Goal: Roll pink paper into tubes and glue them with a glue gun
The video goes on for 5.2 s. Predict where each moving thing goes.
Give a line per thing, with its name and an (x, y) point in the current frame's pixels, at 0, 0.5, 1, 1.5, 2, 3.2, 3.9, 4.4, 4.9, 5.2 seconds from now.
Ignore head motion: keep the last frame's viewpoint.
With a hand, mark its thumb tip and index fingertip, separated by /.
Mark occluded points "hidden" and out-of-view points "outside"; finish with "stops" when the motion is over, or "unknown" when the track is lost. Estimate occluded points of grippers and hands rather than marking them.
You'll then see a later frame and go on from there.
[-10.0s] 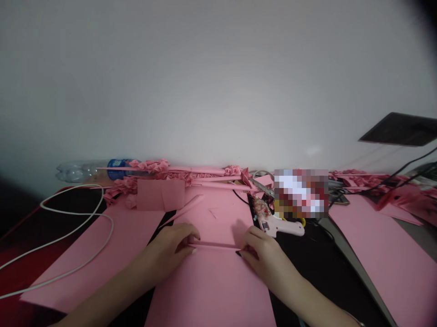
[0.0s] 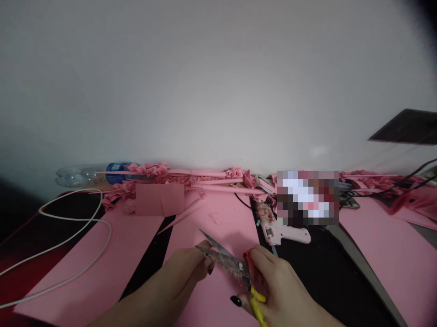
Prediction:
folded pink paper strip: (207, 256) (206, 256) (205, 256) (214, 259) (225, 245) (206, 247) (207, 245) (206, 247) (209, 247) (207, 241)
scissors with red and yellow handles: (244, 272) (245, 271) (250, 258) (264, 246) (277, 243) (246, 264) (247, 267) (246, 267) (247, 267) (256, 252)
right hand: (239, 296)/(255, 282) (238, 301)/(260, 287) (239, 282)/(261, 276) (243, 270)/(257, 265) (257, 248)/(266, 250) (249, 282)/(257, 273) (243, 288)/(256, 275) (240, 291)/(256, 276) (239, 292)/(262, 287) (248, 282)/(258, 263)

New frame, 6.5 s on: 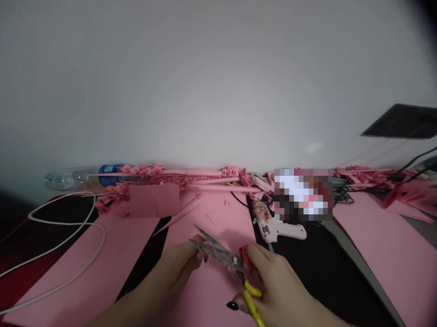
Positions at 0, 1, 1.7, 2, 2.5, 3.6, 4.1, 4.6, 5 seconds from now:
folded pink paper strip: (203, 245) (204, 245) (199, 236) (200, 233) (200, 239) (191, 253) (202, 250) (202, 253) (203, 256)
scissors with red and yellow handles: (240, 266) (242, 261) (251, 245) (283, 198) (261, 185) (257, 188) stops
pale pink hot glue gun: (268, 224) (268, 224) (268, 224) (268, 224) (268, 224) (268, 223) (257, 242) (254, 239) (253, 239)
right hand: (241, 295)/(253, 278) (239, 280)/(257, 277) (250, 262)/(267, 262) (293, 205)/(291, 199) (274, 186)/(263, 180) (284, 235)/(271, 213) (257, 254)/(259, 260) (254, 251)/(254, 253) (252, 249)/(255, 255)

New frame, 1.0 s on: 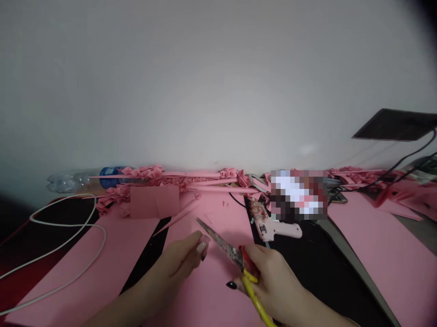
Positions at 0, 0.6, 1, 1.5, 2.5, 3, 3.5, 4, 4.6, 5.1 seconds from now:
folded pink paper strip: (203, 243) (198, 235) (199, 233) (199, 238) (191, 253) (201, 249) (202, 252) (202, 255) stops
scissors with red and yellow handles: (240, 259) (249, 244) (279, 198) (258, 186) (254, 189) stops
pale pink hot glue gun: (265, 224) (265, 224) (265, 224) (265, 224) (265, 223) (255, 241) (251, 238) (250, 238) (240, 245) (234, 249)
left hand: (202, 243)/(205, 260) (199, 235)/(202, 246) (201, 235)/(204, 235) (200, 238)/(206, 240) (195, 240)/(199, 240) (198, 248)/(209, 226) unknown
right hand: (237, 277)/(254, 274) (247, 260)/(264, 259) (288, 204)/(287, 199) (271, 187)/(260, 181) (281, 234)/(268, 213) (254, 252)/(256, 258) (251, 249)/(252, 251) (249, 247)/(252, 253) (240, 257)/(243, 261) (235, 263)/(242, 273)

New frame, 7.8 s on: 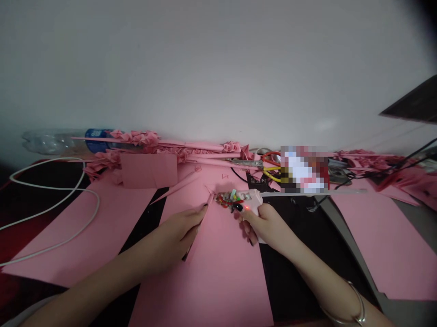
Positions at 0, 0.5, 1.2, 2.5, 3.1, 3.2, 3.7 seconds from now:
pale pink hot glue gun: (242, 200) (240, 201) (241, 198) (239, 211) (237, 216) (234, 220) (239, 205)
right hand: (240, 210)/(241, 225) (238, 211)/(243, 227) (239, 209)/(241, 222) (238, 221)/(246, 237) (237, 226)/(244, 239) (236, 230)/(245, 244) (237, 216)/(244, 230)

